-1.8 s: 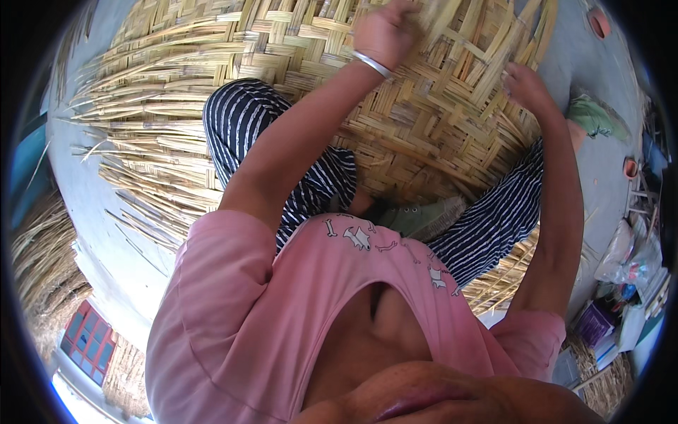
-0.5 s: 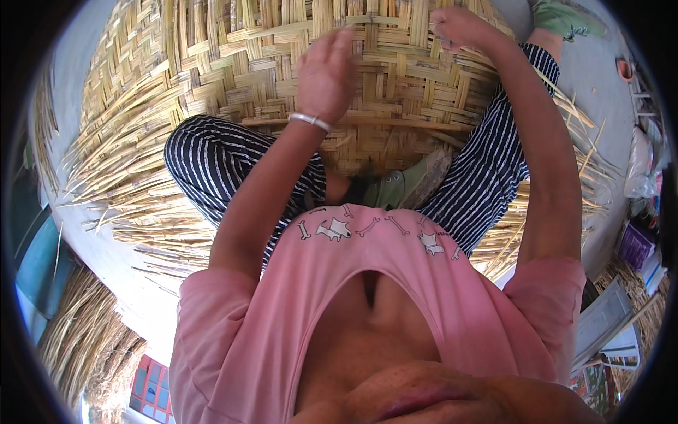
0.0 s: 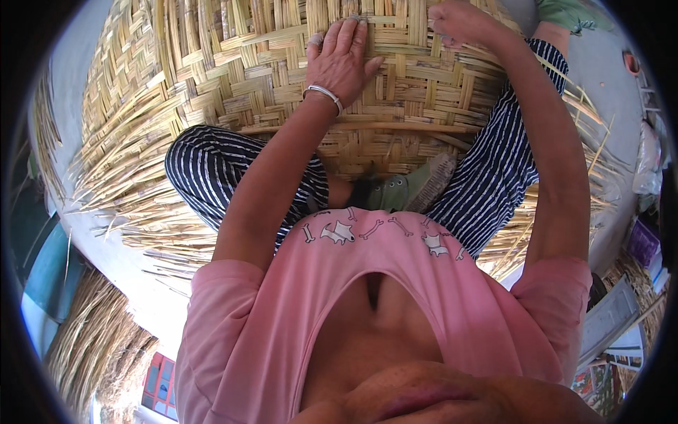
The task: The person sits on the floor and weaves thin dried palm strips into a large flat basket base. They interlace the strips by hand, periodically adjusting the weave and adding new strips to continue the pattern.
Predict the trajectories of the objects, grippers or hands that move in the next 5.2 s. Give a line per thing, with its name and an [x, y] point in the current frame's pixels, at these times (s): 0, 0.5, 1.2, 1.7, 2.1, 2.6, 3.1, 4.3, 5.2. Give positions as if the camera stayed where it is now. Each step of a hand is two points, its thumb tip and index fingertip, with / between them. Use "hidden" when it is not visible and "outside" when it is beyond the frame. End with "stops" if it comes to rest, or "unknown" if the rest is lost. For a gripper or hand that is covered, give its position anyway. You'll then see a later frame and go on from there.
pale green bent palm strip: hidden [521, 27] [538, 40] [531, 42] [532, 52] [533, 60] [525, 52] [473, 34] [497, 39]
left hand: [380, 59]/[363, 21] [367, 21]/[369, 10] [369, 12]/[369, 9] [378, 14]/[373, 11] [369, 18]/[371, 14] [380, 47]/[376, 24] [326, 43]/[327, 24] outside [292, 27]/[291, 22]
right hand: [441, 26]/[440, 28] [444, 14]/[442, 15] [440, 12]/[440, 11] [440, 19]/[443, 20] [443, 28]/[441, 28] [440, 31]/[439, 31] [437, 29]/[429, 23] [297, 32]/[297, 24] outside

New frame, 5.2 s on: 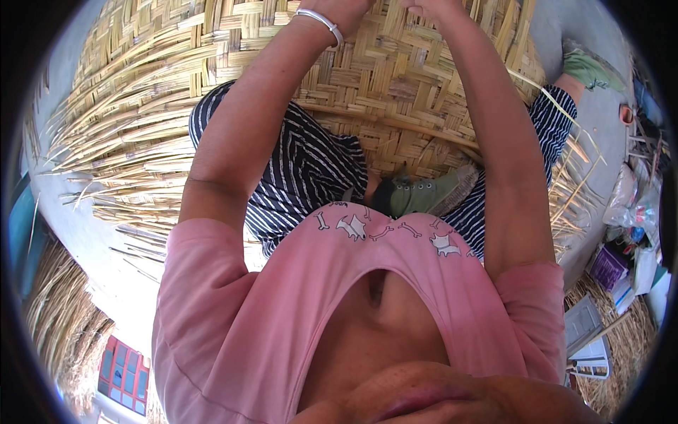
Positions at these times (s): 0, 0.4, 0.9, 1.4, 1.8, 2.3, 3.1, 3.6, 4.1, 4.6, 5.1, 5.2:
pale green bent palm strip: [532, 83] [533, 83] [529, 82] [519, 76] [520, 76] [518, 76] [519, 75] [519, 75] [516, 73] [523, 77] stops
left hand: [358, 13]/[356, 8] [357, 7]/[356, 4] [368, 13]/[351, 10] [343, 10]/[334, 10] [344, 13]/[336, 16] outside outside outside [331, 6]/[329, 3] [334, 14]/[335, 8] [428, 55]/[442, 36] [438, 48]/[450, 31]
right hand: outside outside/[401, 0] [389, 18]/outside [397, 27]/outside [375, 17]/outside [367, 11]/[375, 14] [374, 7]/[373, 9] [366, 12]/[365, 15] [373, 13]/[368, 4] [364, 44]/[358, 28] [485, 73]/[481, 67] [498, 75]/[491, 68]

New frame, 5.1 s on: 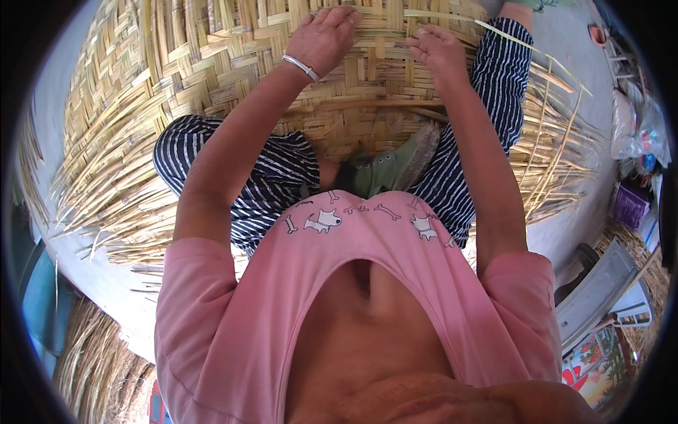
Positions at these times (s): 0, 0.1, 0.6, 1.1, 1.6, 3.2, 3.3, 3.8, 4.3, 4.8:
pale green bent palm strip: [456, 17] [456, 17] [505, 33] hidden hidden [413, 15] hidden hidden hidden hidden
left hand: [350, 34]/[357, 11] [358, 23]/[364, 3] outside outside [364, 1]/outside [349, 22]/[349, 14] outside outside outside outside
right hand: [416, 29]/[414, 26] [431, 27]/[425, 23] [420, 10]/[415, 15] outside outside [403, 29]/[402, 27] [407, 36]/[404, 27] [397, 40]/[391, 26] [391, 43]/[391, 26] [376, 46]/[394, 24]

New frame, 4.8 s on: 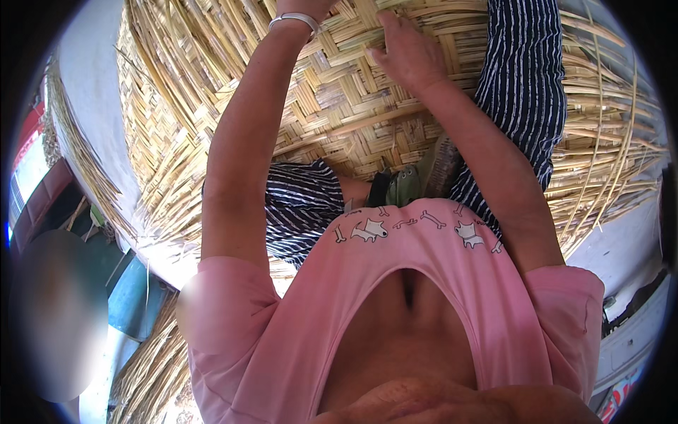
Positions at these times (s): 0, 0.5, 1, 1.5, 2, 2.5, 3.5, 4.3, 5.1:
wide tan palm strip: [362, 124] [362, 124] [362, 124] [362, 124] [362, 124] [362, 124] [370, 110] [378, 137] [417, 80]
left hand: outside outside [352, 69]/[330, 41] [344, 103]/[342, 88] [339, 95]/[334, 88] [330, 101]/[317, 99] [294, 129]/[284, 125] [260, 205]/[257, 205] [256, 215]/[251, 221]
right hand: [376, 47]/[386, 16] [369, 48]/[371, 24] [562, 163]/[570, 157] [558, 204]/[557, 202] [559, 242]/[557, 243] [564, 231]/[568, 228] [537, 194]/[543, 180] [382, 141]/[369, 132] [411, 90]/[403, 76]

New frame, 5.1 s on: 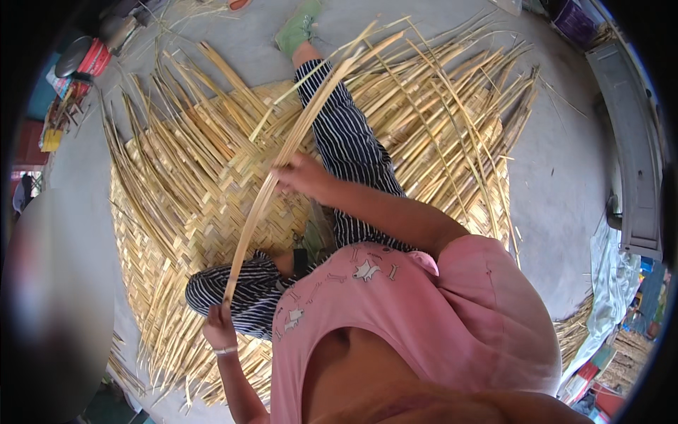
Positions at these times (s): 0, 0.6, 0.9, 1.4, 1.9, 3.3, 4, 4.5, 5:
wide tan palm strip: [281, 164] [324, 163] [297, 197] [263, 192] [273, 186] [282, 187] [272, 184] [281, 185] [288, 185]
thin yellow palm strip: hidden hidden [145, 150] [145, 150] [145, 150] [154, 149] [65, 142] [162, 149] [162, 147]
left hand: [224, 300]/[222, 309] [220, 280]/[216, 290] [215, 287]/[211, 296] [176, 313]/[177, 321] [184, 272]/[179, 269] [169, 153]/[171, 154] [71, 141]/[72, 138] [180, 153]/[174, 158] [176, 152]/[176, 154]
right hand: [273, 167]/[272, 165] [370, 116]/[366, 117] [387, 114]/[382, 117] [338, 113]/[335, 115] [281, 183]/[282, 193] [319, 93]/[318, 91] stops

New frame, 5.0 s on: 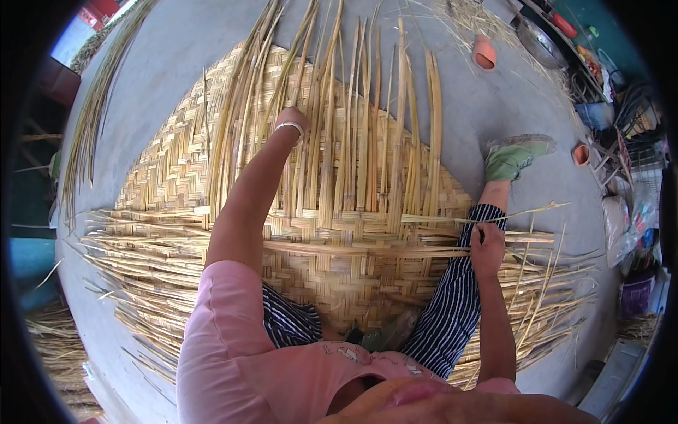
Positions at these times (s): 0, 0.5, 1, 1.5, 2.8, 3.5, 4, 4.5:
wide tan palm strip: [366, 251] [365, 247] [370, 251] [362, 247] [367, 330] [367, 330] [367, 330] [401, 253]
thin yellow palm strip: [297, 98] [294, 84] [304, 93] outside [561, 222] [358, 325] [373, 334] [403, 312]
left hand: [304, 118]/[301, 116] [296, 98]/[292, 97] [307, 90]/[308, 97] outside [430, 56]/[441, 61] [317, 319]/[309, 313] [360, 331]/[355, 326] [363, 252]/[359, 235]

